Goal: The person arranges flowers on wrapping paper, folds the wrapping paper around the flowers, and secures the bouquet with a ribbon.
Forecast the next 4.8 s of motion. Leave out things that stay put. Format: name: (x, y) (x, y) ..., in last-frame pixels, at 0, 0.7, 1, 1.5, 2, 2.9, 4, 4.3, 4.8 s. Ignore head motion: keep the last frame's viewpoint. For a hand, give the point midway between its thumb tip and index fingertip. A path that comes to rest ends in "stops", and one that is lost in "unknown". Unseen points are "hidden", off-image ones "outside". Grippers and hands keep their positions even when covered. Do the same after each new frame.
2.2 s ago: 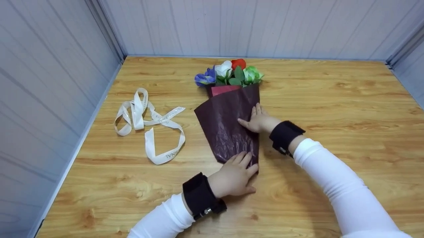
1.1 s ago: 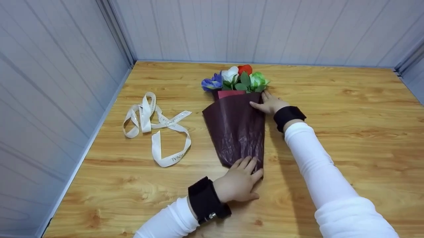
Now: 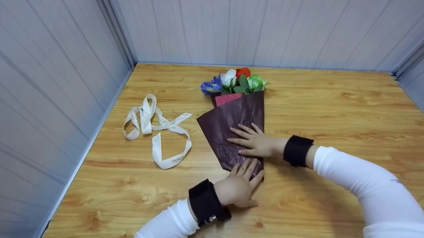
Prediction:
right hand: (232, 143) (229, 109) (228, 106) unknown

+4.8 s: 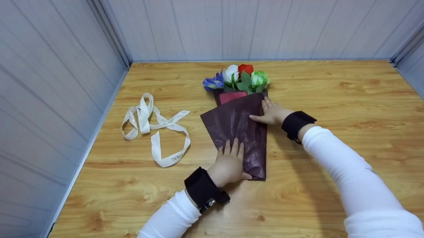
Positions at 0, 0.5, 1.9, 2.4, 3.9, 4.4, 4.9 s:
flower bouquet in maroon wrapping paper: (239, 117) (239, 117) (238, 118) (239, 118) (239, 117) (243, 114) (266, 104)
right hand: (255, 107) (259, 99) unknown

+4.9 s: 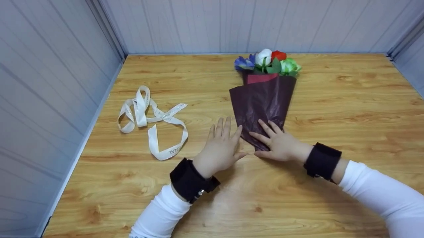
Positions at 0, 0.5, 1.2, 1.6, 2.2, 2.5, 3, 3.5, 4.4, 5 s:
flower bouquet in maroon wrapping paper: (264, 97) (284, 88) (292, 83) (294, 83) stops
white printed ribbon: (153, 120) (153, 120) (153, 120) (153, 120) (153, 120) (153, 120) (153, 120) (153, 120) (184, 131) (202, 132)
left hand: (242, 138) (228, 149) (223, 153) (223, 152) (220, 154) (217, 153) (182, 144) (181, 135) (232, 142) (225, 132)

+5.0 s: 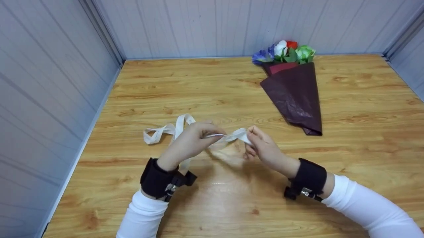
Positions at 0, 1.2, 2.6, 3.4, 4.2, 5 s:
white printed ribbon: (199, 136) (240, 123) (245, 131) (247, 134) (253, 133) (253, 133)
left hand: (221, 134) (138, 108) (138, 136) (142, 139) (148, 124) (265, 98)
right hand: (244, 136) (294, 127) (330, 132) (339, 131) (325, 104) (311, 108)

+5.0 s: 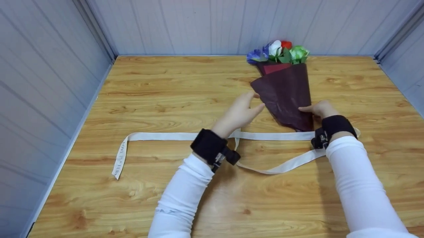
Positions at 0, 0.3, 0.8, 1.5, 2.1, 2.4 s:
flower bouquet in maroon wrapping paper: (284, 85) (280, 84) (280, 84) (274, 83) (271, 82) (274, 80)
left hand: (258, 98) (267, 101) (293, 112) (279, 114) (271, 104) (267, 100)
right hand: (303, 108) (300, 107) (296, 106) (277, 106) (266, 101) (265, 100)

